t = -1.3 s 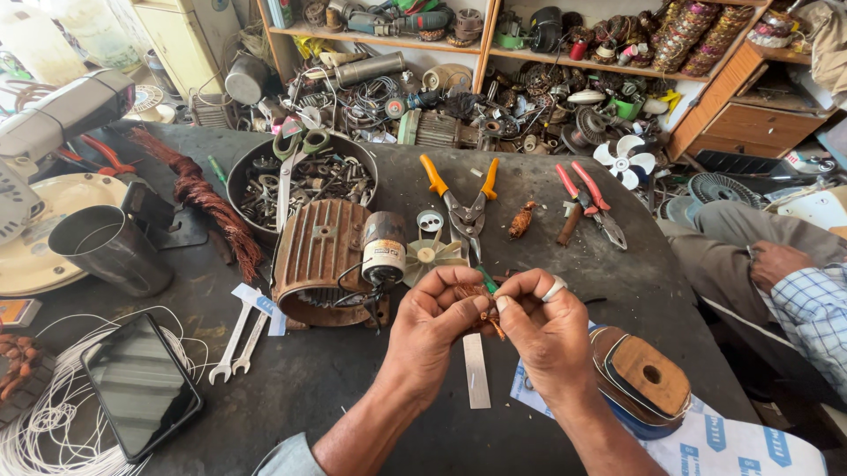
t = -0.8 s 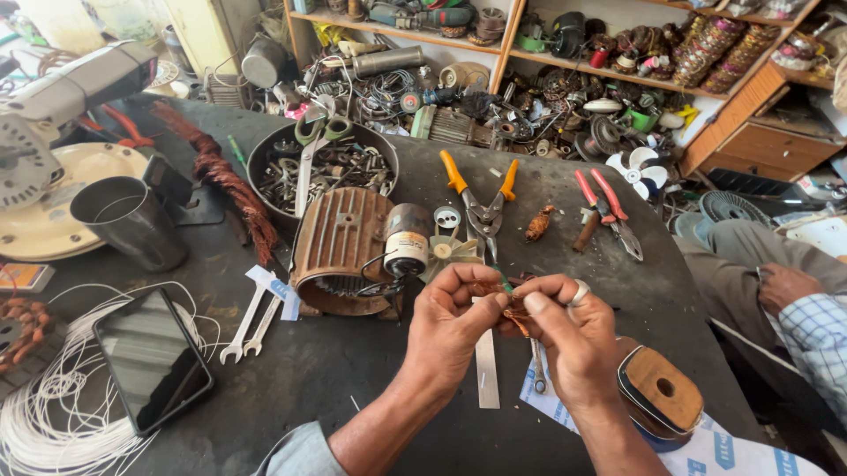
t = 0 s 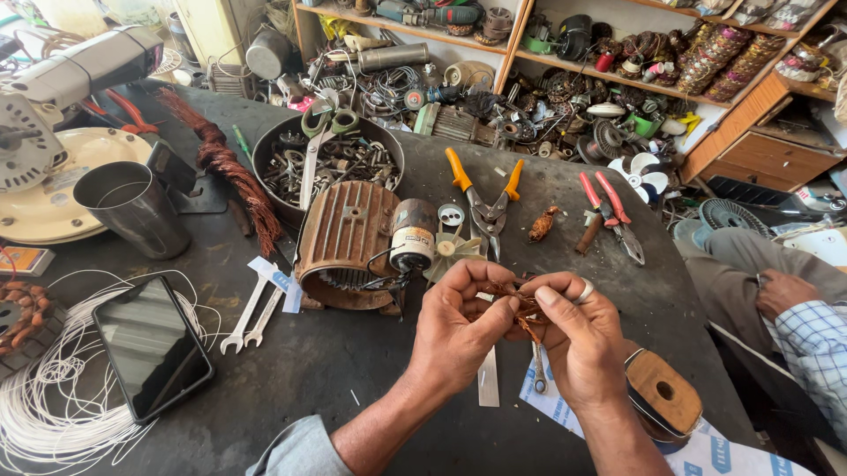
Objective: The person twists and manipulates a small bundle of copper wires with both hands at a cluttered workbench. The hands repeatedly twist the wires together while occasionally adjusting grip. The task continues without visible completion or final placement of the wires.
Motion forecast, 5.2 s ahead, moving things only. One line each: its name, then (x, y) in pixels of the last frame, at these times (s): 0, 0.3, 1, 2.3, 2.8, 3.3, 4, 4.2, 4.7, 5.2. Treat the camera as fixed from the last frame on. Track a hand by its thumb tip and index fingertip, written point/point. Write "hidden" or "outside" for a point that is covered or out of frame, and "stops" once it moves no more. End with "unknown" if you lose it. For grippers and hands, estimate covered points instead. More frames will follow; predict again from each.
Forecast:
right hand: (551, 291)/(532, 290) (548, 293)/(531, 288) (544, 299)/(526, 286) (529, 300)/(523, 296) (540, 300)/(526, 289) (537, 298)/(527, 294) (533, 304)/(526, 295) (533, 299)/(526, 296) (536, 296)/(526, 298) (547, 304)/(536, 278)

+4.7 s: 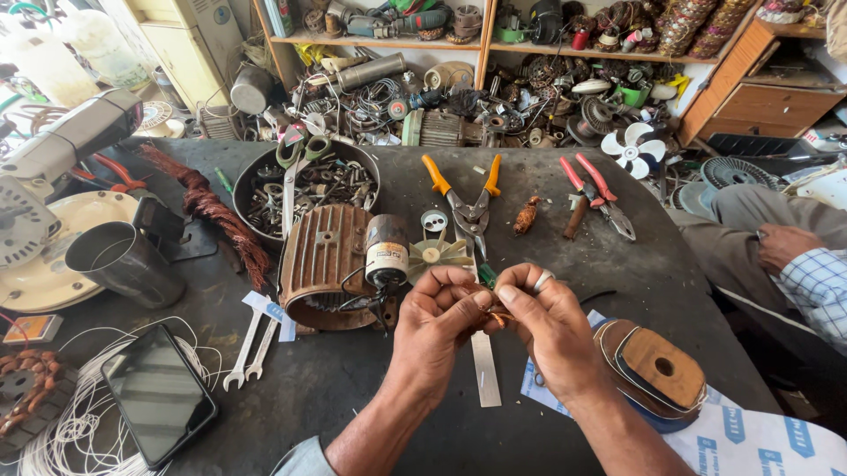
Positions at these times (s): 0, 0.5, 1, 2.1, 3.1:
right hand: (508, 290)/(500, 294) (519, 298)/(506, 272) (519, 304)/(497, 282) stops

